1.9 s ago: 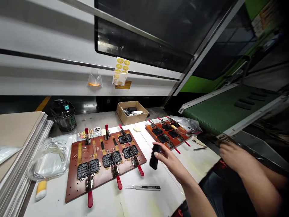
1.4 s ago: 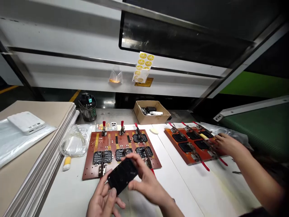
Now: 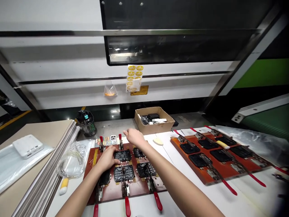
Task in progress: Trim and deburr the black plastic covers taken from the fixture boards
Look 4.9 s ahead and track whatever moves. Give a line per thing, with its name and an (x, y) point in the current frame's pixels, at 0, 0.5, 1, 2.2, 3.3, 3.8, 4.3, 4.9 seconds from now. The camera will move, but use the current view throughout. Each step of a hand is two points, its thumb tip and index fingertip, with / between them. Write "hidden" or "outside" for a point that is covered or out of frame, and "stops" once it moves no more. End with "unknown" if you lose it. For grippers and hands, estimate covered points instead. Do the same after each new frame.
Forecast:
black plastic cover: (146, 169) (146, 169) (146, 169) (149, 172) hidden hidden outside outside
red-handled toggle clamp: (154, 190) (154, 190) (154, 190) (156, 188) (152, 184) stops
left hand: (120, 161)/(118, 152) (120, 161)/(118, 152) (119, 160)/(118, 152) (145, 174)/(145, 170) unknown
right hand: (123, 138)/(126, 137) (116, 139)/(119, 138) (116, 135)/(120, 133) (164, 194)/(171, 216) unknown

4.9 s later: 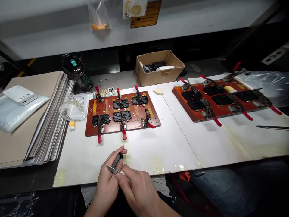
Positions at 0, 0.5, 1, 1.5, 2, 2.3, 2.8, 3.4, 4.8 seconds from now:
black plastic cover: (116, 161) (111, 161) (110, 161) (110, 161) (113, 163) (108, 163) (101, 161) (106, 169) (106, 160)
white-handled trimming knife: (121, 173) (118, 168) (116, 169) (115, 172) (127, 155) (134, 143) (131, 149) (115, 165) (112, 163)
left hand: (123, 158)/(124, 148) (117, 158)/(120, 149) (116, 157)/(119, 149) (116, 157)/(119, 151) (117, 160)/(121, 149) (113, 158)/(117, 151) (105, 155)/(107, 147) (113, 167)/(117, 164) (108, 160)/(114, 149)
right hand: (118, 172)/(122, 182) (115, 168)/(121, 179) (113, 169)/(119, 179) (112, 171)/(119, 182) (118, 156)/(121, 150) (124, 143)/(126, 145) (120, 146)/(127, 154) (110, 167)/(106, 167) (112, 162)/(118, 174)

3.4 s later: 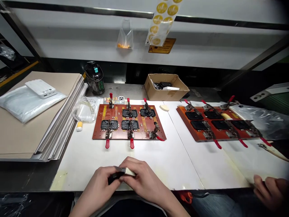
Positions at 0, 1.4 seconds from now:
black plastic cover: (116, 176) (116, 167)
white-handled trimming knife: (129, 172) (123, 171)
left hand: (123, 175)/(127, 173) (117, 167)/(124, 156)
right hand: (123, 175)/(119, 174) (124, 170)/(127, 184)

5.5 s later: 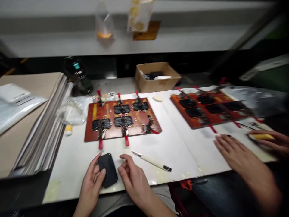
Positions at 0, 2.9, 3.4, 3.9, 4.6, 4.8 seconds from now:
black plastic cover: (108, 170) (167, 174) (167, 174) (138, 175) (91, 166) (91, 166)
yellow and white deburring tool: (69, 130) (176, 174) (142, 169) (134, 168) (108, 162) (107, 164)
right hand: (120, 169)/(118, 160) (181, 176)/(175, 169) (153, 177)/(152, 166) (134, 175)/(132, 165) (111, 166)/(107, 159) (111, 167)/(106, 160)

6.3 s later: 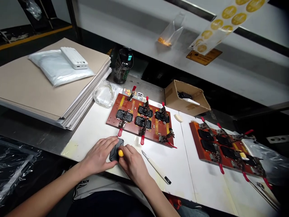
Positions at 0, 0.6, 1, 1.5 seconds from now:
yellow and white deburring tool: (121, 153) (122, 159) (123, 153) (126, 160)
right hand: (125, 160)/(119, 153) (122, 158)/(118, 154) (123, 152)/(120, 149) (124, 160)/(123, 158)

